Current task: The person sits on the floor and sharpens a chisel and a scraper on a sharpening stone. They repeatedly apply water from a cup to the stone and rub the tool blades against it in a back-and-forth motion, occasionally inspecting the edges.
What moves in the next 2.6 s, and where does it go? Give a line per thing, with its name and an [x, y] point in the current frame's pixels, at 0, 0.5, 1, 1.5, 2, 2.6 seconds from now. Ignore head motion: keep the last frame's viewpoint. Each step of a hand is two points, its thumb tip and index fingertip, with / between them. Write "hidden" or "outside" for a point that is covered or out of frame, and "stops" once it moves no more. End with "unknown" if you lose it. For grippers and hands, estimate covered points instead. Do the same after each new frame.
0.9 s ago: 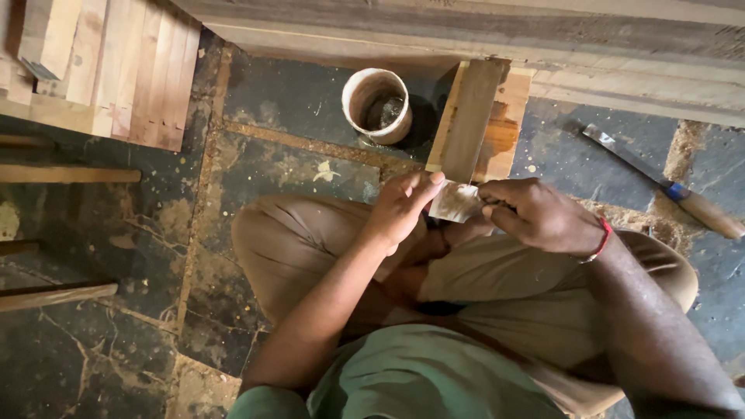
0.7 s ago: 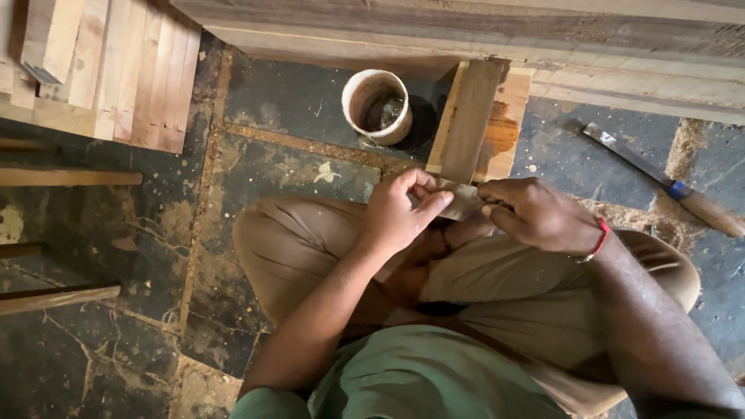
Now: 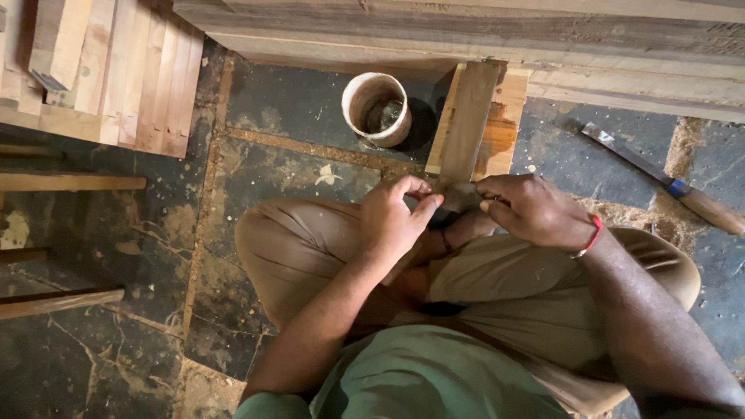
flat metal scraper blade: [461, 198] [456, 208] [462, 211] [465, 221] [469, 217] [517, 161]
left hand: [436, 196]/[425, 193] [435, 189]/[441, 196] [440, 224]/[450, 189] [436, 213]/[443, 201] [445, 217]/[445, 225] [384, 153]/[443, 162]
right hand: [484, 207]/[475, 190] [485, 215]/[471, 205] [489, 219]/[474, 212] [488, 235]/[466, 209] [490, 223]/[501, 246] [533, 176]/[528, 168]

